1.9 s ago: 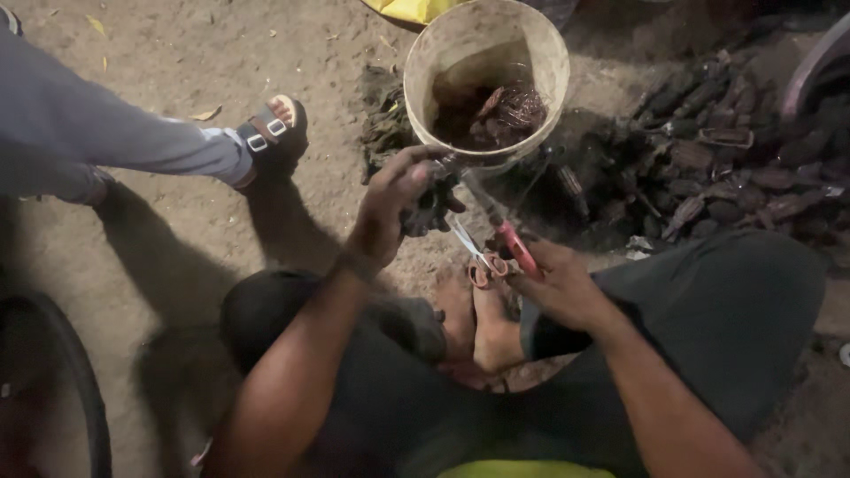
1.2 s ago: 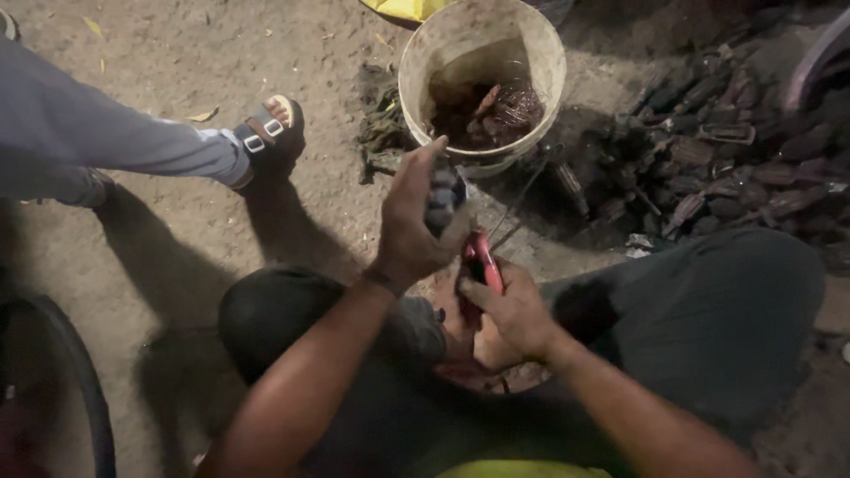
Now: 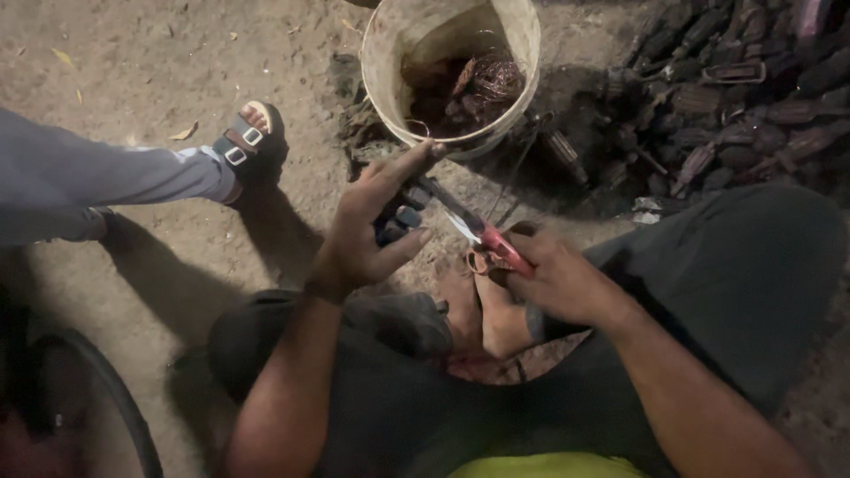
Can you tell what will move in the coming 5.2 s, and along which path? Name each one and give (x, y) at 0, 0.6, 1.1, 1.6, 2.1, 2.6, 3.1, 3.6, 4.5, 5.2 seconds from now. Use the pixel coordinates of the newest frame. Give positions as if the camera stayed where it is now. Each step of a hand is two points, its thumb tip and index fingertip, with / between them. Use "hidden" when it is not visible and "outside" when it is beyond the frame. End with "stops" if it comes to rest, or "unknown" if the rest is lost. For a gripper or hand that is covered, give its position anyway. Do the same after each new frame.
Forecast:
dark round motor stator: (401, 212) (386, 225) (350, 231) (387, 206) (420, 198) (459, 193) (443, 175) (446, 194) (390, 163) (416, 182)
red-handled pliers: (483, 235) (468, 242) (440, 275) (470, 267) (477, 244) (497, 252) (491, 239) (484, 261) (437, 281) (437, 281)
left hand: (420, 236)/(421, 142) (328, 143)/(390, 176) (254, 168)/(332, 181) (352, 144)/(396, 166) (387, 146)/(411, 158) (444, 165)/(461, 146) (462, 161)/(446, 156) (407, 145)/(421, 176) (388, 132)/(391, 140) (408, 158)/(405, 167)
right hand: (498, 278)/(499, 267) (489, 267)/(502, 254) (480, 347)/(436, 302) (483, 329)/(478, 319) (468, 284)/(470, 250) (489, 300)/(470, 258) (466, 248)/(466, 241) (471, 299)/(467, 288) (446, 279)/(452, 262) (493, 182)/(493, 170)

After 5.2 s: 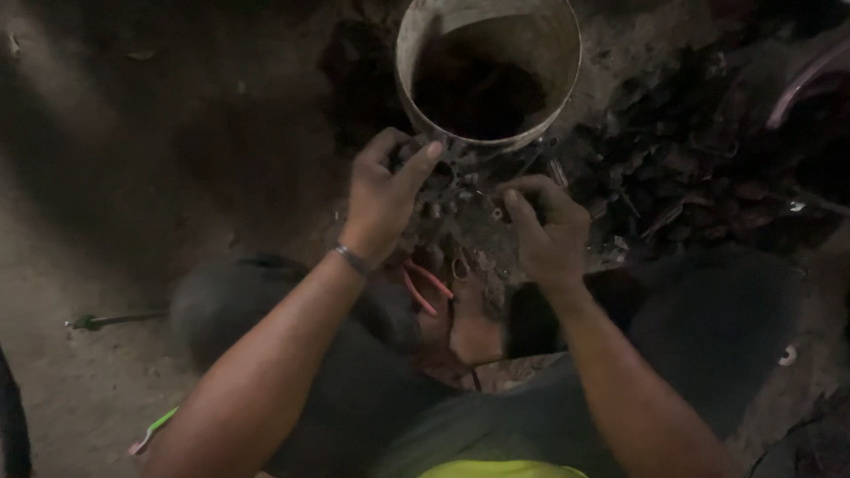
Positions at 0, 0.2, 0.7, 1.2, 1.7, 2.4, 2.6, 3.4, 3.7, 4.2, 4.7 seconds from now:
dark round motor stator: (436, 177) (436, 172) (450, 183) (461, 207) (468, 202) (464, 202) (464, 198) (417, 154) (425, 171) (435, 173) (445, 179)
orange-handled scissors: (467, 259) (467, 259) (467, 259) (467, 259) (467, 259) (467, 259) (473, 256) (507, 188) (465, 200) (466, 204) (496, 182)
left hand: (435, 150)/(426, 158) (428, 142)/(422, 155) (453, 181)/(439, 169) (477, 225)/(480, 182) (476, 222)/(472, 182) (473, 210)/(470, 173) (474, 202)/(467, 175) (388, 114)/(403, 127) (399, 130)/(413, 148) (416, 138)/(423, 159) (428, 150)/(433, 161)
right hand: (510, 194)/(510, 182) (499, 194)/(492, 196) (513, 210)/(512, 202) (521, 198)/(533, 173) (492, 211)/(511, 206) (501, 188)/(509, 176) (443, 243)/(455, 206) (496, 192)/(500, 162) (464, 217)/(468, 181) (465, 215)/(475, 206) (485, 193)/(499, 191)

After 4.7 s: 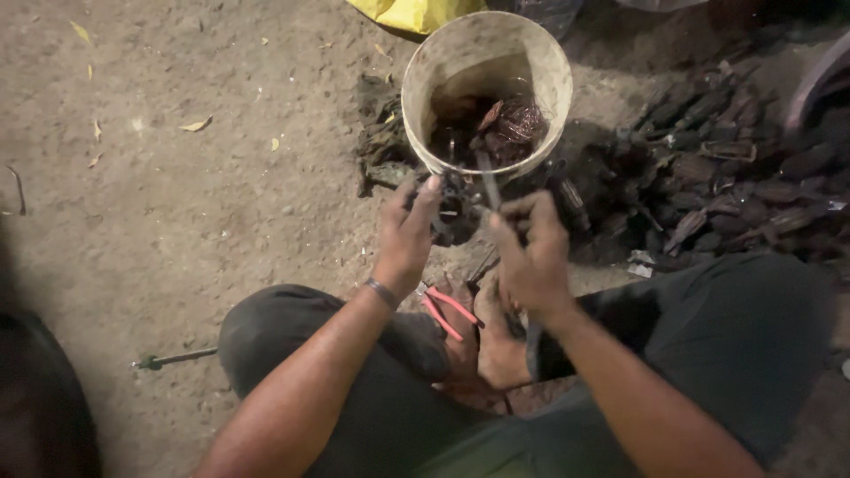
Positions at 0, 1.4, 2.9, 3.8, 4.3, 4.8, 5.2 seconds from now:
dark round motor stator: (452, 207) (438, 192) (458, 226) (460, 223) (467, 225) (464, 231) (467, 237)
orange-handled scissors: (495, 206) (478, 218) (514, 225) (528, 216) (538, 204) (560, 220) (546, 226)
left hand: (433, 182)/(440, 192) (454, 187)/(442, 185) (475, 225)/(462, 214) (472, 220)/(462, 198) (488, 231)/(469, 200) (473, 248)/(460, 224) (477, 256)/(467, 229)
right hand: (491, 217)/(504, 214) (472, 223)/(480, 212) (496, 221)/(498, 221) (514, 200)/(519, 205) (528, 188)/(536, 195) (532, 209)/(529, 194) (511, 217)/(511, 194)

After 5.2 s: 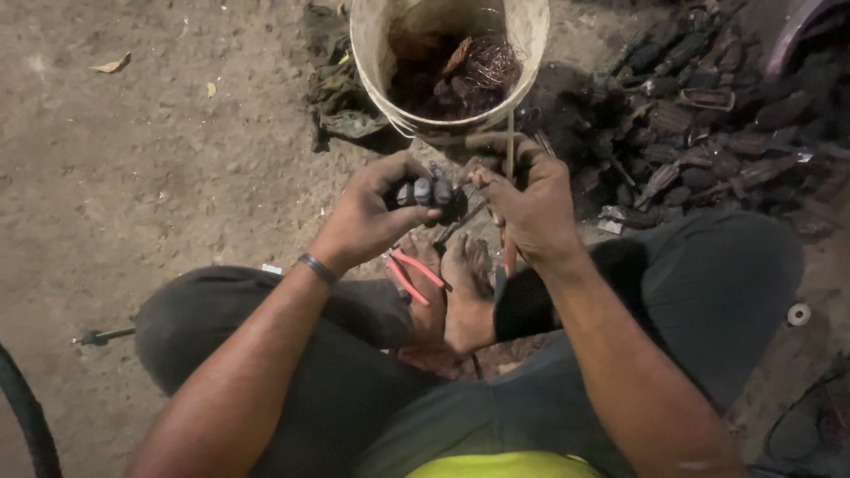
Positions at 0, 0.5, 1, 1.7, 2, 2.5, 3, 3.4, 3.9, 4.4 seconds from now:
dark round motor stator: (425, 195) (433, 202) (438, 211) (434, 202) (418, 174) (430, 187) (424, 185) (422, 180) (423, 181) (398, 167)
orange-handled scissors: (510, 183) (501, 190) (489, 194) (501, 195) (504, 193) (510, 189) (497, 192) (495, 190) (504, 182) (541, 174)
left hand: (437, 216)/(426, 186) (442, 225)/(441, 188) (443, 237)/(443, 200) (437, 220)/(439, 193) (424, 181)/(416, 161) (434, 194)/(432, 175) (420, 172)/(421, 164) (423, 173)/(422, 166) (421, 166)/(418, 170) (393, 145)/(386, 155)
right hand: (474, 173)/(474, 146) (463, 171)/(462, 146) (469, 183)/(452, 176) (473, 188)/(462, 172) (472, 179)/(468, 160) (465, 176)/(472, 170) (459, 173)/(464, 158) (463, 171)/(474, 170) (462, 165)/(472, 161) (510, 146)/(513, 148)

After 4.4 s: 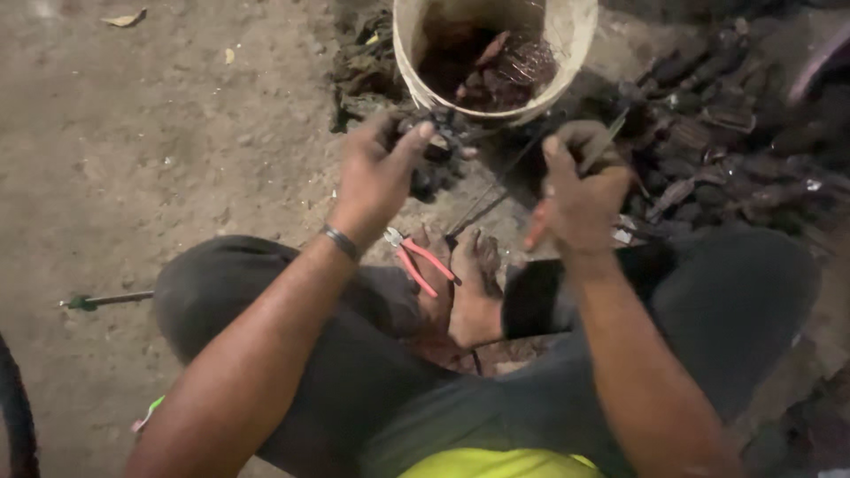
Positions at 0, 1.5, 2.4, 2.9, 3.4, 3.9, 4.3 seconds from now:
dark round motor stator: (432, 154) (443, 160) (403, 130) (402, 109) (414, 121) stops
orange-handled scissors: (576, 175) (635, 157) (519, 114) (443, 204) (444, 200) (452, 192) (458, 187)
left hand: (430, 131)/(420, 141) (437, 137)/(437, 141) (386, 104)/(398, 98) (384, 99)/(385, 80) (396, 113)/(396, 104) (393, 112)/(400, 106) (403, 121)/(408, 107)
right hand: (548, 144)/(551, 147) (563, 140)/(556, 136) (541, 182)/(535, 128) (443, 261)/(420, 226) (432, 253)/(422, 215) (437, 241)/(429, 210) (446, 230)/(430, 205)

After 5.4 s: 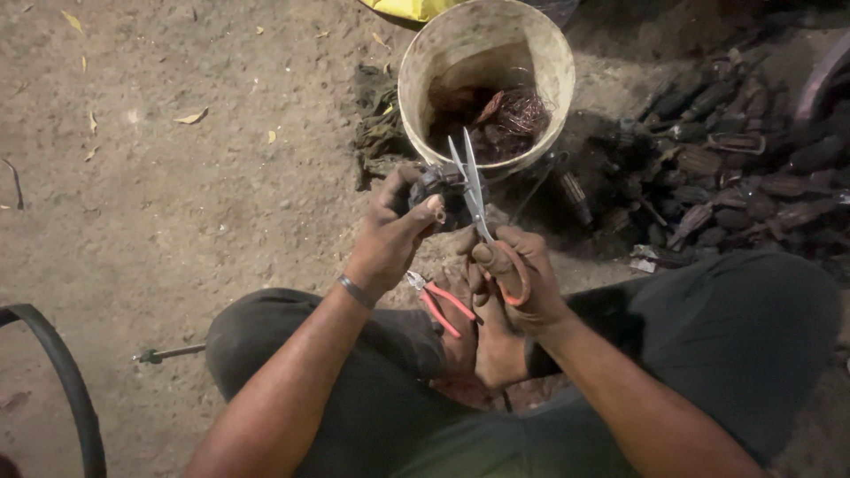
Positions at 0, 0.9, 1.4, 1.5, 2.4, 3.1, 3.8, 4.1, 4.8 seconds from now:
dark round motor stator: (438, 195) (433, 192) (446, 193) (448, 195) (445, 194) (451, 194) (446, 198) (451, 198) (456, 195)
left hand: (436, 201)/(427, 187) (439, 207)/(427, 179) (444, 216)/(444, 194) (452, 217)/(452, 197) (440, 219)/(433, 190) (445, 217)/(445, 192) (449, 219)/(433, 191) (454, 217)/(444, 200) (448, 221)/(442, 189)
right hand: (481, 249)/(464, 254) (460, 250)/(467, 250) (459, 261)/(459, 247) (481, 259)/(460, 245) (465, 250)/(476, 247) (485, 264)/(471, 249) (468, 250)/(485, 242) (462, 253)/(471, 237) (458, 257)/(469, 241)

